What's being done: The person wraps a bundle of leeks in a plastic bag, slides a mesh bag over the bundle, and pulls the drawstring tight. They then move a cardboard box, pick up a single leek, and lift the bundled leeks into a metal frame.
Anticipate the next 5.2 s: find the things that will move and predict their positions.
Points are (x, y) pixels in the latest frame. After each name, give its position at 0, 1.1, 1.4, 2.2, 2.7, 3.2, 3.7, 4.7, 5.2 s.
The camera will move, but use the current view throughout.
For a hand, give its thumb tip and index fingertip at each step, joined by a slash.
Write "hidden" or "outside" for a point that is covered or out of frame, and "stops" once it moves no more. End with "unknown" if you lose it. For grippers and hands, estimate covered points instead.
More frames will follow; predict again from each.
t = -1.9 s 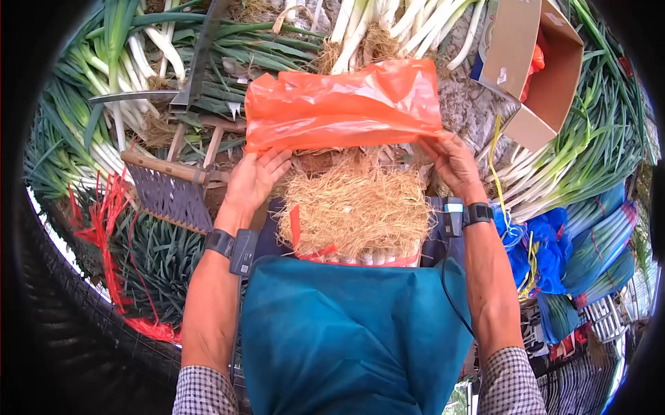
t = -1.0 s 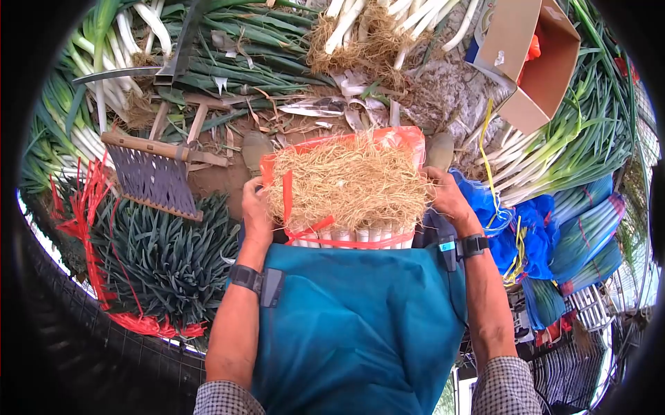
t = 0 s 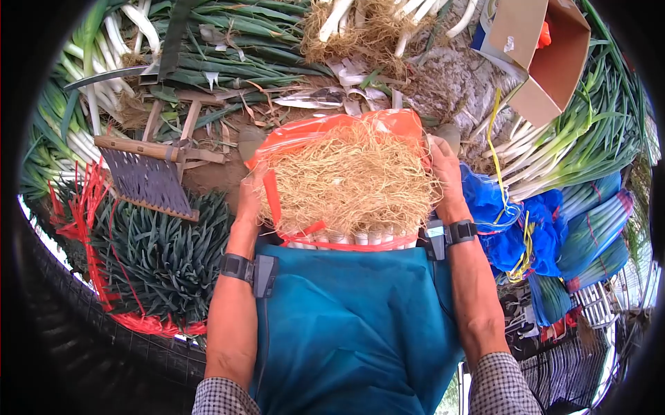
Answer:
orange plastic bag: (338, 129) (338, 154) (327, 160) (329, 168) (339, 179) (344, 180) (337, 190) (336, 205) (342, 205)
left hand: (261, 161)/(275, 169) (243, 189)/(252, 181) (255, 208)/(253, 194) (305, 224)/(288, 222) (302, 213)/(287, 216) (317, 232)/(307, 221) (308, 225)/(297, 225) (287, 245)/(280, 240) (231, 208)/(213, 195)
right hand: (427, 142)/(423, 141) (428, 191)/(426, 190) (423, 191)/(421, 184) (418, 195)/(419, 193) (418, 218)/(421, 217) (403, 201)/(404, 198) (396, 244)/(396, 239) (374, 281)/(375, 273) (384, 288)/(378, 269)

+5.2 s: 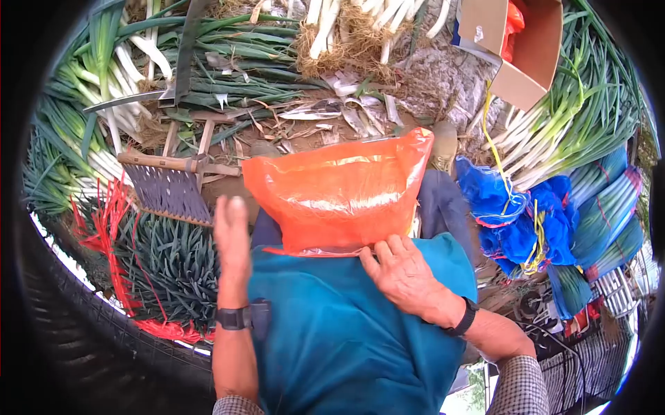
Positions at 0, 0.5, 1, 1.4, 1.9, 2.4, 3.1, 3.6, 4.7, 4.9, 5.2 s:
orange plastic bag: (338, 197) (380, 192) (388, 188) (386, 189) (386, 186) (372, 184) (349, 187) (341, 179) (354, 183) (395, 182) (406, 196)
tied bundle of leeks: (345, 220) (405, 213) (397, 211) (402, 212) (401, 212) (379, 211) (349, 213) (342, 205) (360, 216) (411, 220) (419, 240)
left hand: (244, 207)/(229, 199) (346, 230)/(308, 201) (339, 230)/(308, 205) (336, 229)/(314, 206) (332, 229)/(314, 208) (321, 234)/(306, 214) (266, 165)/(277, 168) (282, 151)/(296, 151) (320, 218)/(307, 192) (322, 221)/(316, 199) (317, 245)/(299, 217)
right hand: (381, 271)/(374, 253) (460, 183)/(456, 176) (410, 167)/(403, 152) (407, 172)/(402, 165) (407, 173)/(410, 180) (401, 146)/(402, 159) (409, 167)/(397, 158) (405, 173)/(399, 162) (400, 189)/(402, 181) (432, 175)/(426, 154) (402, 239)/(427, 171)

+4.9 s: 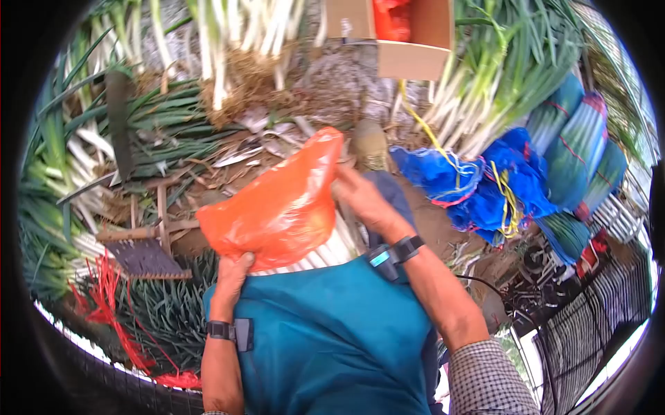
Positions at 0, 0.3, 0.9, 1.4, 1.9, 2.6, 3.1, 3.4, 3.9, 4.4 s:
orange plastic bag: (279, 210) (269, 216) (269, 208) (267, 209) (279, 203) (267, 220) stops
tied bundle of leeks: (310, 237) (291, 248) (294, 234) (292, 240) (307, 226) (292, 231) stops
blue mesh bag with red drawstring: (441, 174) (441, 174) (441, 174) (433, 179) (520, 190) (406, 147) (400, 141) (461, 142) (439, 161) (394, 139)
left hand: (251, 254)/(248, 235) (254, 276)/(232, 256) (294, 269)/(285, 266) (296, 268)/(287, 266) (312, 270)/(297, 270) (423, 237)/(416, 232) (373, 166)/(373, 160) (471, 264)/(475, 242) (357, 224)/(388, 202) (110, 247)/(108, 190)
right hand: (330, 186)/(330, 165) (316, 253)/(327, 182) (449, 192)/(446, 191) (468, 198)/(464, 197) (508, 277)/(512, 268) (466, 207)/(476, 189) (459, 237)/(465, 219) (482, 232)/(503, 200) (518, 312)/(536, 288) (576, 219)/(585, 216)

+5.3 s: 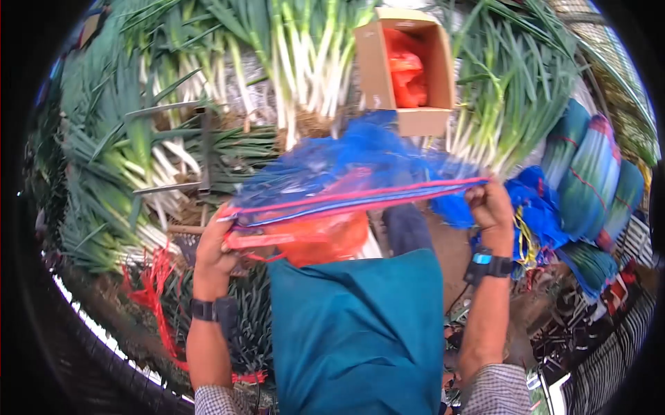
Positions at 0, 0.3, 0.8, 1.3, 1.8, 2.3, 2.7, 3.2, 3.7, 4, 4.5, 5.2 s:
blue mesh bag with red drawstring: (343, 176) (258, 108) (288, 161) (296, 175) (303, 191) (317, 206) (315, 202) (314, 204) (308, 203) (319, 213) (322, 221) (326, 226)
left hand: (232, 212)/(236, 208) (104, 193)/(122, 175) (271, 230)/(279, 239) (281, 262)/(279, 264) (293, 281)/(295, 273) (295, 288)/(300, 284) (284, 261)/(285, 254) (297, 270)/(295, 261) (302, 269)/(302, 261) (294, 271)/(293, 264) (301, 284)/(302, 276) (308, 279)/(308, 273)
right hand: (482, 171)/(483, 175) (420, 74)/(414, 63) (350, 183)/(352, 190) (362, 208)/(358, 207) (391, 243)/(391, 239) (391, 248)/(388, 244) (387, 246)/(380, 233) (383, 249)/(375, 232) (376, 224)/(373, 222) (393, 252)/(391, 247) (394, 261)/(392, 255) (402, 254)/(398, 248)

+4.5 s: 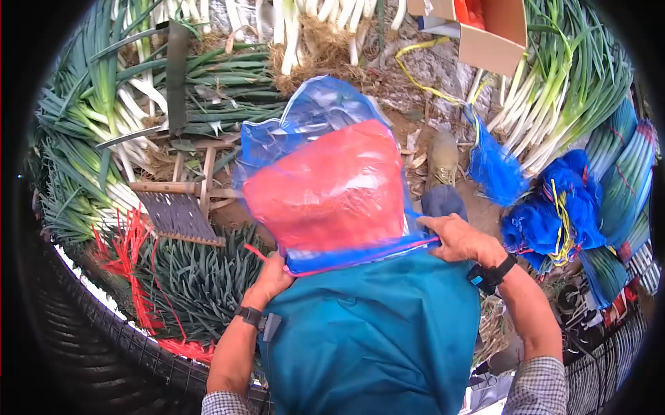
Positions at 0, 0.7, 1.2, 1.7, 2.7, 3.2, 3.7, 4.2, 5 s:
tied bundle of leeks: (338, 220) (338, 220) (338, 220) (338, 220) (350, 232) (343, 230) stops
blue mesh bag with red drawstring: (327, 176) (332, 184) (336, 194) (340, 203) (344, 206) (337, 210) stops
blue mesh bag with yellow drawstring: (496, 168) (496, 168) (496, 168) (496, 168) (492, 160) (531, 199) (467, 164) (436, 159) (420, 117)
left hand: (292, 265)/(295, 253) (303, 258)/(304, 249) (297, 251)/(294, 237) (299, 269)/(301, 253) (300, 265)/(306, 266) (391, 285)/(385, 262) (420, 299)/(427, 287) (308, 269)/(286, 237) (443, 260)/(430, 241)
right hand: (433, 248)/(430, 238) (444, 238)/(439, 228) (440, 252)/(434, 244) (433, 271)/(424, 260) (482, 144)/(506, 138) (554, 246)/(556, 233) (467, 297)/(470, 274) (465, 276)/(465, 251) (459, 231)/(457, 197)

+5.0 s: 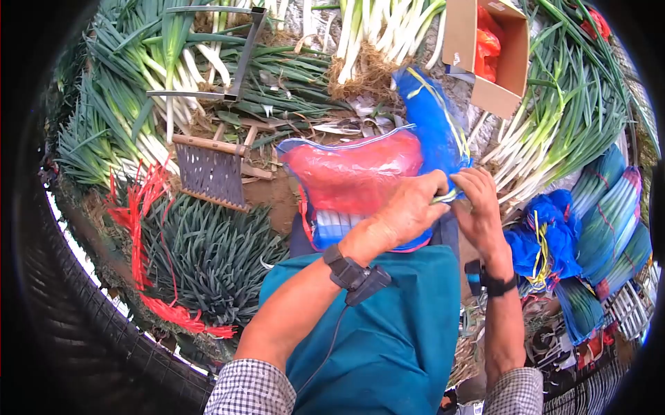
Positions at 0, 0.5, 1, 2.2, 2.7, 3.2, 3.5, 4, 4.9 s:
blue mesh bag with yellow drawstring: (436, 135) (414, 143) (368, 104) (336, 56) (346, 107) (346, 109) (354, 113) (353, 119) (352, 136)
left hand: (446, 206)/(439, 194) (334, 161)/(331, 149) (229, 133)/(232, 130) (231, 103)/(244, 106) (282, 152)/(296, 162) (291, 168)/(290, 166) (295, 166)/(295, 162) (304, 174)/(298, 184) (310, 174)/(307, 163)
right hand: (455, 200)/(456, 174) (490, 167)/(484, 151) (506, 111)/(503, 101) (457, 65)/(459, 45) (419, 149)/(420, 131) (422, 151)/(421, 148) (435, 144)/(431, 138) (429, 152)/(429, 150) (407, 162)/(403, 154)

